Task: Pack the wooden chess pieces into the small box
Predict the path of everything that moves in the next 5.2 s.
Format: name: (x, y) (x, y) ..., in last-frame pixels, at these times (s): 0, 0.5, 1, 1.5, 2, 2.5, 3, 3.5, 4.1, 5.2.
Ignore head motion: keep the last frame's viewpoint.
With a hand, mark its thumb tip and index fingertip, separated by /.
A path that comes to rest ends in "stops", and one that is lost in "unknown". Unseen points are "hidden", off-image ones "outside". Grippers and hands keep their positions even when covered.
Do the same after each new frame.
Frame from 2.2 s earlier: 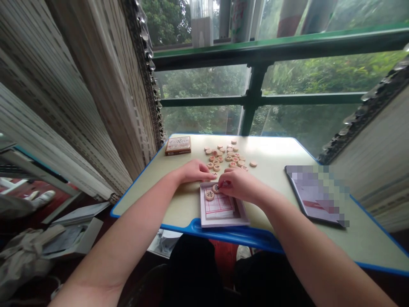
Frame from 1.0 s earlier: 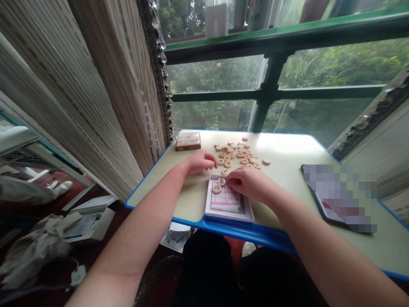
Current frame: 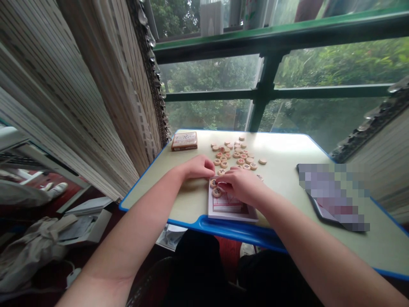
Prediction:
round wooden chess piece: (217, 193) (217, 193) (217, 193) (215, 192) (215, 190) (212, 180) (211, 180) (214, 180) stops
right hand: (220, 183)/(216, 184) (217, 183)/(217, 184) (216, 182)/(217, 183) (216, 195)/(218, 190) (215, 194)/(216, 188) (212, 183)/(217, 179) (218, 181)/(218, 182) (216, 180)/(217, 179) (226, 170)/(228, 173) (220, 181)/(221, 177)

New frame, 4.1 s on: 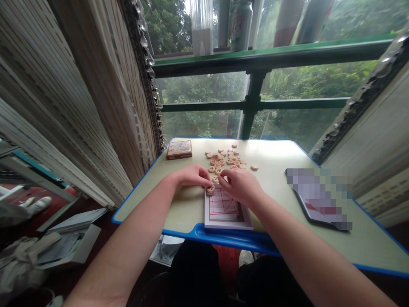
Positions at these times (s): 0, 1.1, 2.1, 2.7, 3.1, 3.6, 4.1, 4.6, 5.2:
left hand: (211, 186)/(210, 186) (209, 186)/(211, 186) (209, 183)/(210, 184) (212, 184)/(215, 186) (212, 177)/(213, 180) (224, 157)/(223, 162) (222, 165)/(221, 170) (219, 164)/(218, 169) (221, 162)/(215, 173)
right hand: (220, 177)/(222, 180) (215, 188)/(216, 184) (244, 164)/(243, 165) (239, 163)/(245, 168) (243, 165)/(245, 167) (243, 168)/(238, 167) (246, 169)/(240, 166) (255, 168)/(251, 167) (248, 170)/(248, 168)

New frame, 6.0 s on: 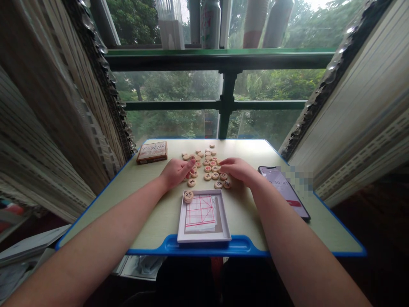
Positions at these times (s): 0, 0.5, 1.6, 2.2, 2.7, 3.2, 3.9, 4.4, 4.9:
left hand: (195, 160)/(193, 175) (194, 160)/(190, 172) (196, 163)/(196, 168) (198, 167)/(197, 172) (198, 168)/(196, 173) (196, 171)/(196, 173) (195, 171)/(195, 163) (201, 171)/(201, 168) (192, 161)/(195, 158)
right hand: (222, 170)/(219, 165) (228, 165)/(224, 166) (236, 167)/(228, 162) (225, 171)/(220, 170) (230, 173)/(226, 168) (228, 177)/(222, 168) (226, 172)/(222, 168) (233, 165)/(225, 159) (226, 163)/(219, 160)

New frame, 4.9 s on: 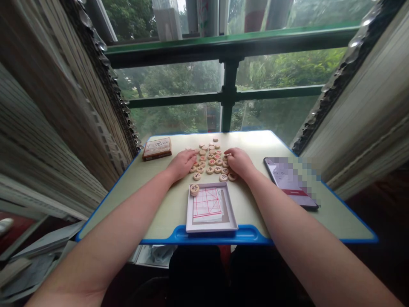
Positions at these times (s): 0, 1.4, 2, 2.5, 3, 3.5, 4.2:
round wooden chess piece: (232, 177) (231, 176) (230, 175) (229, 165) (208, 199) (210, 197) (209, 190)
left hand: (196, 156)/(199, 153) (203, 187)/(195, 187) (202, 182)/(195, 186) (200, 183)/(196, 187) (199, 185)/(195, 186) (195, 186)/(194, 184) (193, 178)/(191, 178)
right hand: (231, 155)/(224, 153) (231, 173)/(230, 171) (231, 176)/(228, 172) (228, 169)/(230, 168) (211, 207)/(207, 199) (210, 202)/(208, 195) (215, 197)/(214, 196)

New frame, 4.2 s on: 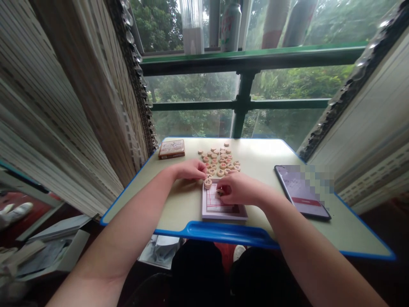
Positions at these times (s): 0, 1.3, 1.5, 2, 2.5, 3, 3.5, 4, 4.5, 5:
round wooden chess piece: (220, 191) (208, 194) stops
right hand: (226, 198)/(225, 198) (217, 191)/(218, 193) (209, 195)/(215, 192) (207, 196)/(212, 193) (208, 195)/(212, 193) (220, 169)/(224, 180) (232, 166)/(226, 167) (232, 166)/(228, 168) (234, 165)/(231, 165) (225, 168)/(223, 169)

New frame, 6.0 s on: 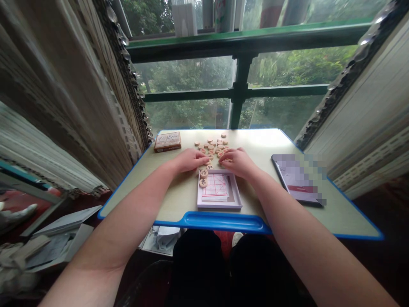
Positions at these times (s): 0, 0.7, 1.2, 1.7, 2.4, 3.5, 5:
left hand: (209, 160)/(207, 164) (205, 163)/(206, 160) (207, 162)/(207, 156) (206, 163)/(206, 160) (206, 163)/(205, 160) (204, 159)/(203, 161) (202, 170)/(201, 173)

